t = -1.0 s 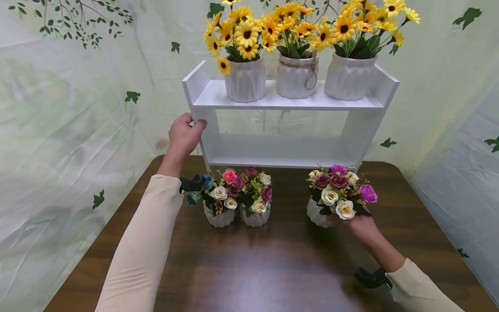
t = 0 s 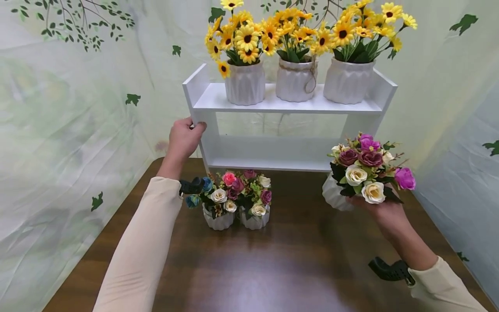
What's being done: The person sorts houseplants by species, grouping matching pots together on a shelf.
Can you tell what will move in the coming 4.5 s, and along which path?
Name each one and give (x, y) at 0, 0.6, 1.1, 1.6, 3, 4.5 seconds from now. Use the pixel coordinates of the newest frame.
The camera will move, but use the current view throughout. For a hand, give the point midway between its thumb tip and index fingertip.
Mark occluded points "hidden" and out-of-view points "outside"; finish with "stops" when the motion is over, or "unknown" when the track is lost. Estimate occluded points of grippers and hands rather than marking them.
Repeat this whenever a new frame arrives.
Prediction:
white pot of magenta and cream roses: (356, 177) (322, 161) (288, 152) (265, 142) (234, 140) (236, 139)
right hand: (347, 181) (313, 163) (280, 153) (255, 141) (227, 146) (279, 220)

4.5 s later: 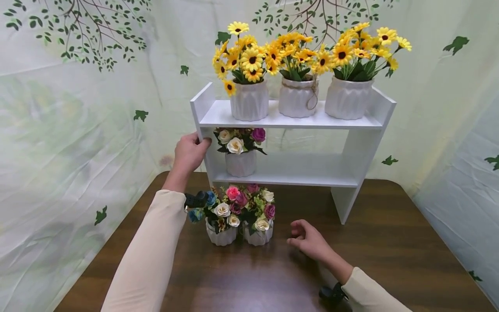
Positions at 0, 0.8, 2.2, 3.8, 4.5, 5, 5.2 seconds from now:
twine-tied pot of mauve and cream roses: (258, 218) (258, 218) (265, 215) hidden (315, 159) (302, 153) (296, 153)
right hand: (283, 234) (260, 219) (261, 215) unknown

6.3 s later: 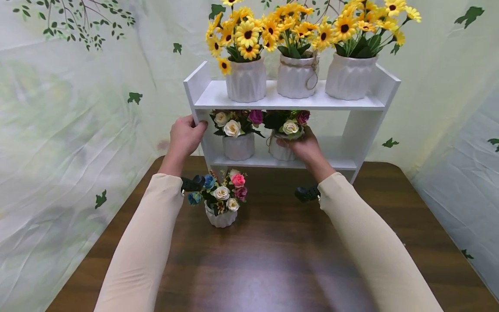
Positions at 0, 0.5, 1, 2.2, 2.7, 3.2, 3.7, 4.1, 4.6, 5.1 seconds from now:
white pot of blue, pink and cream roses: (220, 200) (220, 200) (220, 200) (220, 200) (220, 200) (246, 199) (301, 202) (345, 190) (353, 166) (345, 151)
right hand: (279, 130) (290, 137) (262, 194) (214, 203) (216, 202) (242, 203) (295, 207) (337, 192) (346, 166) (338, 153)

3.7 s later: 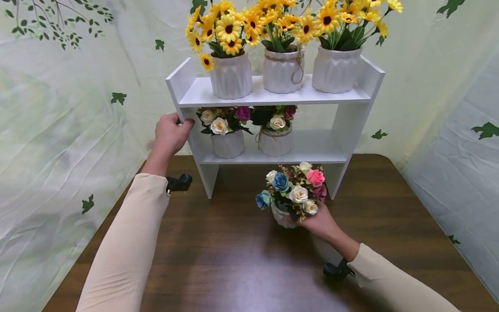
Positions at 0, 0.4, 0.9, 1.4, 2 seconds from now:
white pot of blue, pink and cream roses: (291, 198) (334, 184) (341, 161) (332, 146) (326, 133)
right hand: (286, 203) (326, 187) (334, 160) (326, 148) (319, 136)

